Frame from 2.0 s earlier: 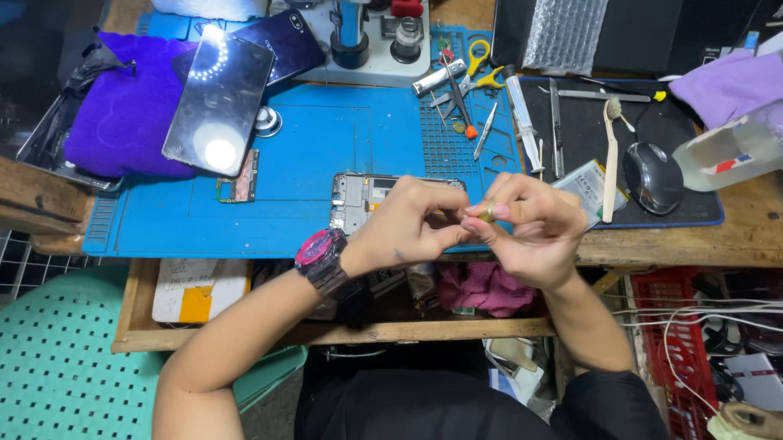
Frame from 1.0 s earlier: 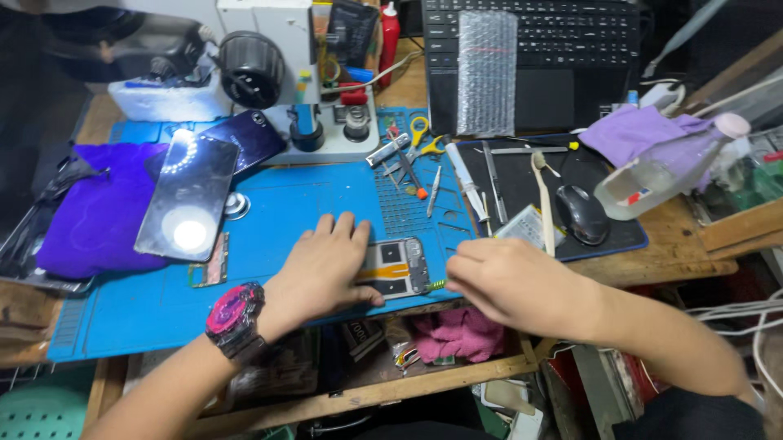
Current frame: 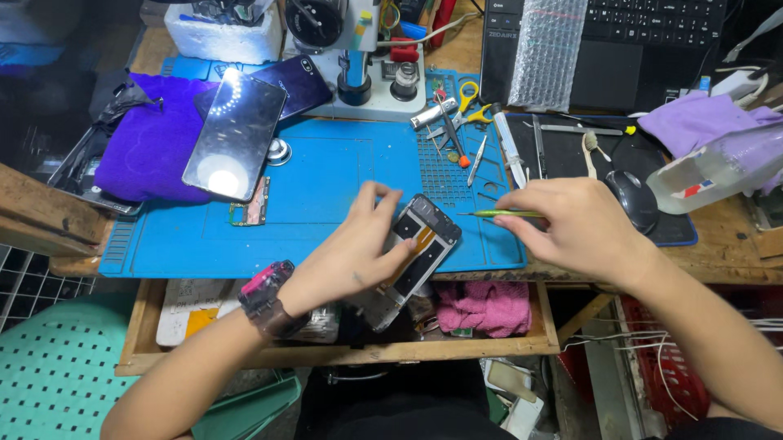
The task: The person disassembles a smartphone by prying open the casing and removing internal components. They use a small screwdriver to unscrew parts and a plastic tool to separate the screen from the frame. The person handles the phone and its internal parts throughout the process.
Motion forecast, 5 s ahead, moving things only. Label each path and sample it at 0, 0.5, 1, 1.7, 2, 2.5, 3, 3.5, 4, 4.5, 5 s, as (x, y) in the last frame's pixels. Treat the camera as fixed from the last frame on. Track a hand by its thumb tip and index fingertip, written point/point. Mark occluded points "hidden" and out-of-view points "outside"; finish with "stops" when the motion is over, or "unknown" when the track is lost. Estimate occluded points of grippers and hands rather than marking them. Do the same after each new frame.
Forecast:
opened smartphone frame with orange flex cable: (404, 263) (400, 274) (430, 275) (437, 283) (442, 282) (441, 275) (441, 280) (439, 296) (431, 303) stops
small green screwdriver: (516, 214) (465, 203) (494, 244) (486, 290) (489, 294) (505, 303) (495, 298) (484, 292) (459, 277) (463, 273) (447, 267)
left hand: (408, 241)/(396, 195) (421, 239)/(419, 205) (425, 247)/(429, 227) (432, 278)/(446, 237) (436, 280)/(447, 238) (440, 296)/(443, 241) (439, 290)/(444, 246) (433, 288)/(444, 256) (419, 264)/(428, 250) (423, 268)/(434, 256) (423, 266)/(437, 252)
right hand: (500, 223)/(502, 208) (463, 215)/(463, 202) (500, 255)/(500, 236) (492, 299)/(498, 283) (497, 303)/(503, 288) (520, 314)/(530, 327) (505, 307)/(515, 316) (524, 284)/(524, 273) (474, 276)/(486, 274) (498, 301)/(482, 279) (481, 275)/(493, 264)

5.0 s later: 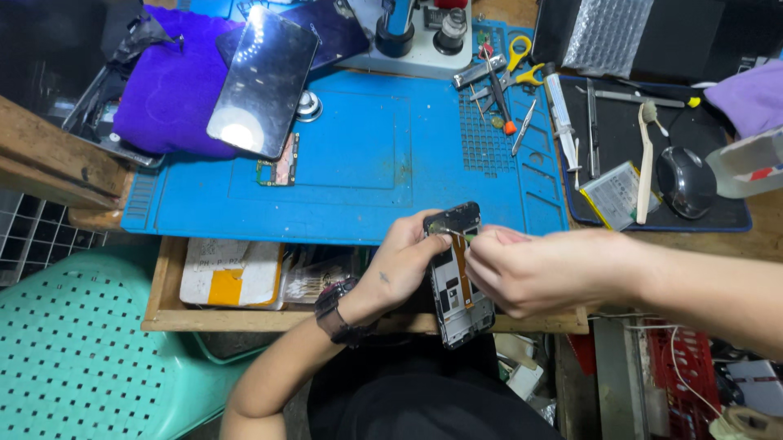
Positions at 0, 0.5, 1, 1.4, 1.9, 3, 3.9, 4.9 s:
opened smartphone frame with orange flex cable: (459, 276) (467, 260) (483, 262) (475, 278) (469, 285) (475, 277) (494, 312) (489, 293)
small green screwdriver: (477, 241) (512, 248) (531, 296) (515, 276) (504, 268) (557, 258) (569, 299) (564, 305)
left hand: (448, 238)/(463, 224) (463, 253)/(477, 202) (485, 285)/(486, 221) (464, 260)/(472, 221) (459, 259)/(471, 224) (458, 260)/(480, 228) (478, 289)/(506, 259) (482, 302)/(502, 255)
right hand: (512, 252)/(527, 242) (522, 262)/(547, 263) (540, 300)/(548, 323) (520, 294)/(541, 294) (521, 269)/(548, 259) (566, 284)/(576, 272) (572, 315)/(567, 291) (568, 316)/(568, 291)

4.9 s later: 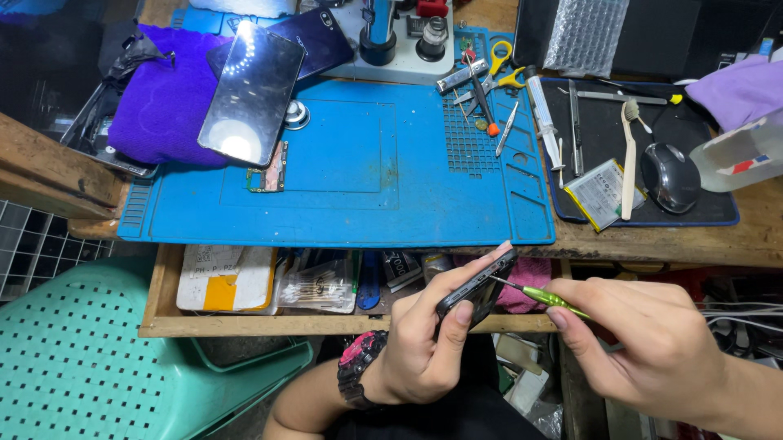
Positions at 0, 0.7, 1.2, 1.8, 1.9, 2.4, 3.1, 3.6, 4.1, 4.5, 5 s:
opened smartphone frame with orange flex cable: (476, 291) (470, 284) (470, 284) (471, 289) (469, 291) (463, 283) (450, 281) (451, 283) (447, 326) (420, 344) (442, 275)
small green screwdriver: (552, 301) (547, 295) (543, 297) (540, 300) (539, 302) (529, 288) (511, 281) (507, 278) (504, 267) (497, 282) (509, 264)
left hand: (469, 300)/(488, 253) (466, 298)/(475, 248) (468, 299)/(473, 249) (472, 302)/(465, 251) (471, 308)/(460, 255) (466, 289)/(461, 248) (454, 283)/(445, 243) (456, 283)/(454, 245) (457, 261)/(465, 254) (456, 267)/(458, 275) (440, 259)/(448, 227)
right hand: (556, 312)/(555, 287) (550, 309)/(546, 284) (549, 311)/(543, 287) (551, 307)/(544, 318) (548, 305)/(547, 327) (536, 309)/(539, 303) (541, 295)/(530, 268) (538, 275)/(548, 261) (535, 254)/(532, 253) (510, 269)/(538, 281) (532, 270)/(565, 254)

